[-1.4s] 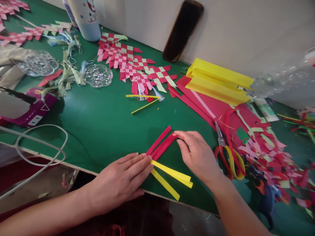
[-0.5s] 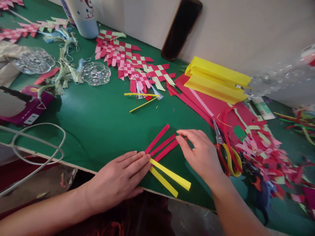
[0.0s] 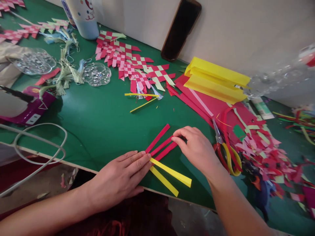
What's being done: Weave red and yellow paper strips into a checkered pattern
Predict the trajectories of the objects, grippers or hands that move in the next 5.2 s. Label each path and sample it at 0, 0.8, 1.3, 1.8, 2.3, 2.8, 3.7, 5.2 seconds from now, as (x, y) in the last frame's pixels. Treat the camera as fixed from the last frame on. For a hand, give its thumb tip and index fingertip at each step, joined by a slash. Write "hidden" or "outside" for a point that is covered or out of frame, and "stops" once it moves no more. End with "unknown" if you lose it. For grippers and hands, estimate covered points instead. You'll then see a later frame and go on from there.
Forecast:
folded red paper strip: (165, 149) (168, 149) (164, 165) (166, 163) (167, 160) (168, 159) (166, 162) (165, 164)
left hand: (146, 186)/(152, 163) (145, 188)/(151, 162) (145, 184)/(151, 161) (146, 186)/(151, 160) (145, 187)/(150, 160) (145, 188)/(150, 160) (145, 186)/(152, 161) (142, 185)/(156, 175)
right hand: (174, 136)/(175, 139) (185, 159)/(181, 158) (180, 205)/(167, 199) (186, 191)/(177, 194) (191, 181)/(186, 184) (191, 185)/(184, 188) (182, 152)/(181, 150) (167, 137)/(165, 135)

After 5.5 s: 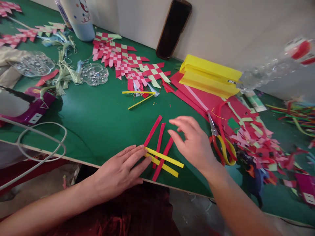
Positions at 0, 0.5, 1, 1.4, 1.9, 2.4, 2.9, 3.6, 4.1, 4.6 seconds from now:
folded red paper strip: (163, 157) (166, 154) (158, 160) (159, 158) (163, 150) (163, 147) (164, 163) (163, 160) (163, 159) (161, 150)
left hand: (143, 178)/(151, 160) (143, 175)/(148, 155) (144, 176)/(148, 158) (143, 177)/(147, 162) (142, 175)/(153, 166) (144, 177)/(148, 160) (142, 176)/(153, 165) (143, 177)/(148, 157) (142, 176)/(150, 160) (143, 177)/(150, 160)
right hand: (171, 133)/(168, 126) (162, 167)/(156, 164) (163, 166)/(157, 161) (165, 169)/(155, 169) (167, 166)/(159, 167) (154, 160)/(155, 157) (161, 149)/(161, 149) (155, 140)/(156, 141) (155, 143)/(153, 141) (172, 171)/(170, 170)

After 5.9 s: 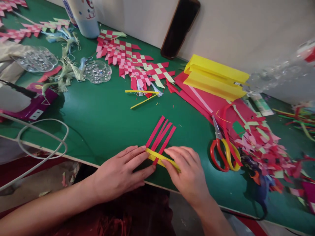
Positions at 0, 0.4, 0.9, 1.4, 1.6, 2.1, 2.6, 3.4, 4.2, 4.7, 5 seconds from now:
folded red paper strip: (164, 146) (163, 141) (162, 138) (162, 139) (162, 139) (161, 140) (161, 140) (162, 140) (163, 175) (156, 177) (163, 145)
left hand: (144, 179)/(156, 166) (144, 180)/(153, 161) (143, 179)/(152, 162) (143, 178)/(149, 157) (143, 179)/(151, 159) (144, 179)/(151, 159) (146, 181)/(157, 158) (148, 182)/(154, 155) (146, 180)/(152, 153) (146, 179)/(153, 155) (145, 178)/(155, 156)
right hand: (165, 158)/(165, 151) (161, 164)/(160, 146) (155, 166)/(152, 145) (158, 168)/(154, 146) (158, 163)/(154, 146) (170, 162)/(166, 155) (169, 162)/(165, 161) (166, 117)/(165, 120) (198, 203)/(179, 204) (177, 207)/(163, 215) (172, 133)/(170, 135)

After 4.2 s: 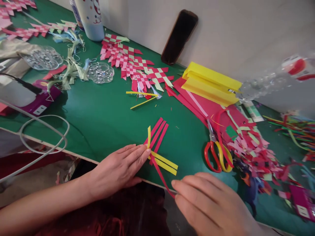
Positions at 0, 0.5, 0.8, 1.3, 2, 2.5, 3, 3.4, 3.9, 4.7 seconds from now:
folded red paper strip: (159, 172) (153, 173) (160, 144) (159, 143) (160, 142) (167, 145) (159, 152) (156, 147) (157, 145) (155, 140)
left hand: (143, 178)/(150, 152) (143, 177)/(150, 153) (141, 176)/(152, 154) (142, 178)/(149, 154) (142, 177)/(147, 157) (141, 176)/(146, 158) (139, 176)/(150, 160) (140, 176)/(150, 161) (140, 176)/(151, 160) (141, 176)/(150, 158)
right hand: (190, 196)/(173, 198) (171, 196)/(157, 205) (169, 132)/(167, 134) (168, 120)/(166, 114) (160, 164)/(157, 160) (153, 160)/(150, 158) (163, 149)/(160, 146) (158, 145)/(157, 142) (160, 142)/(158, 138) (152, 146)/(149, 144)

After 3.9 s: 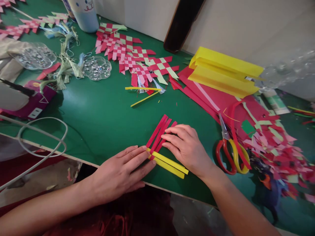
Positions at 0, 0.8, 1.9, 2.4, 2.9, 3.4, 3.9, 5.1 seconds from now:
folded red paper strip: (161, 145) (159, 140) (167, 140) (168, 138) (164, 135) (164, 134) stops
left hand: (144, 180)/(155, 162) (144, 180)/(153, 161) (144, 179)/(147, 165) (143, 180)/(149, 162) (142, 179)/(154, 163) stops
right hand: (164, 143)/(162, 138) (156, 147)/(152, 145) (162, 157)/(158, 158) (162, 152)/(158, 150) (160, 166)/(157, 151) (159, 163)/(155, 149) (159, 148)/(149, 143) (161, 150)/(157, 150)

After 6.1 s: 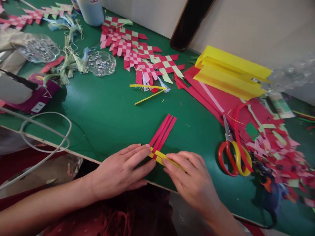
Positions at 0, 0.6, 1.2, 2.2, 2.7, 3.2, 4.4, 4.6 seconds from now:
folded red paper strip: (166, 136) (169, 137) (171, 136) (175, 145) hidden hidden hidden hidden
left hand: (145, 177)/(155, 161) (152, 156)/(154, 150) (152, 154)/(159, 143) (147, 187)/(158, 174) (150, 193)/(160, 172) (149, 192)/(160, 172) (149, 188)/(160, 172) (149, 186)/(160, 172)
right hand: (169, 165)/(163, 160) (169, 169)/(163, 163) (169, 169)/(163, 163) (173, 169)/(165, 160) (156, 144)/(155, 145) (148, 145)/(144, 143) (156, 152)/(153, 149) (152, 152)/(151, 152)

